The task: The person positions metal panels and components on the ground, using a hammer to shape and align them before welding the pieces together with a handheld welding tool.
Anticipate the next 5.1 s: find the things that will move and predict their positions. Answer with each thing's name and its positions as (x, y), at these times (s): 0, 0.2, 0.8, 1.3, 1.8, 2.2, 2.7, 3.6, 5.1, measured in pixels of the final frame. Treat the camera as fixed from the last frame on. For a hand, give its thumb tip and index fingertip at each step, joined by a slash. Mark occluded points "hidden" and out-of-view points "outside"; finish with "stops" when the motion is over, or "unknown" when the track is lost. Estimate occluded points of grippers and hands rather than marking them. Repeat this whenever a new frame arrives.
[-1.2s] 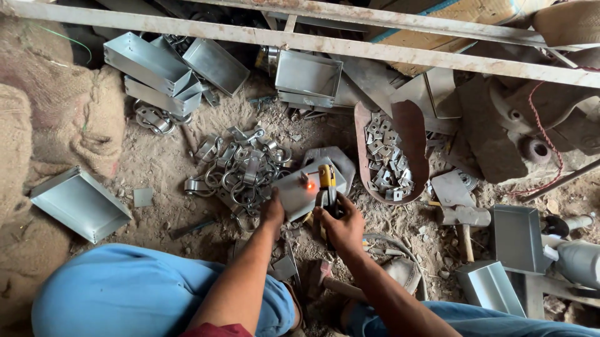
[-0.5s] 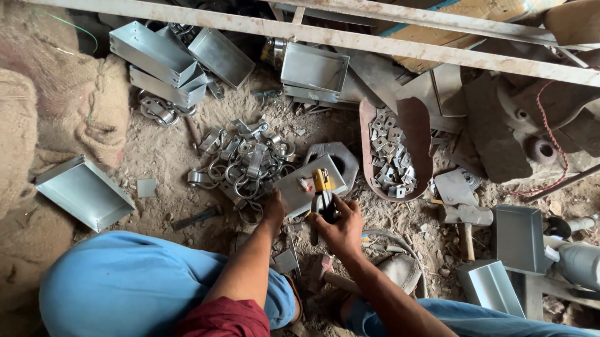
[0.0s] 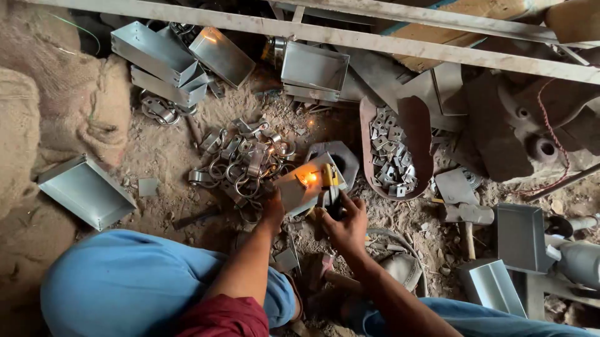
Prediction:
grey sheet-metal box with small bracket: (307, 184) (308, 185) (307, 188) (309, 188) (309, 186) (310, 184) (311, 185) (325, 167) (337, 160)
yellow and black welding electrode holder: (331, 187) (327, 190) (325, 192) (328, 193) (333, 188) (329, 191) (330, 193) (376, 166) (363, 160)
left hand: (276, 188)/(275, 190) (276, 189)/(277, 188) (277, 187)/(279, 186) (279, 187)/(285, 187) (278, 184)/(268, 183) (279, 188)/(281, 189) (281, 183)/(285, 183) (296, 150)/(290, 169) (355, 198)/(354, 189)
right hand: (320, 213)/(340, 193) (315, 214)/(336, 195) (314, 215)/(333, 196) (317, 216)/(322, 213) (324, 213)/(342, 194) (320, 214)/(338, 200) (318, 215)/(326, 205) (364, 189)/(386, 172) (351, 183)/(374, 159)

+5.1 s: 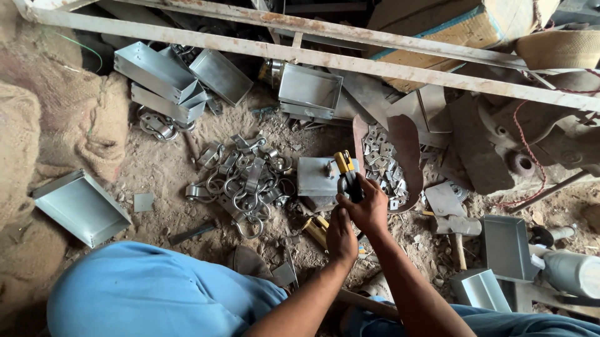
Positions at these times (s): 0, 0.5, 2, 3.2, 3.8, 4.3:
yellow and black welding electrode holder: (349, 174) (349, 178) (371, 181) (380, 232) stops
left hand: (342, 212)/(342, 203) (344, 212)/(342, 203) (365, 216)/(361, 214) (293, 223)/(294, 204) (287, 219)/(285, 198) (287, 219)/(286, 199)
right hand: (338, 197)/(359, 173) (342, 201)/(356, 176) (364, 202)/(369, 198) (384, 246)/(391, 254) (387, 248)/(393, 252) (386, 250)/(394, 252)

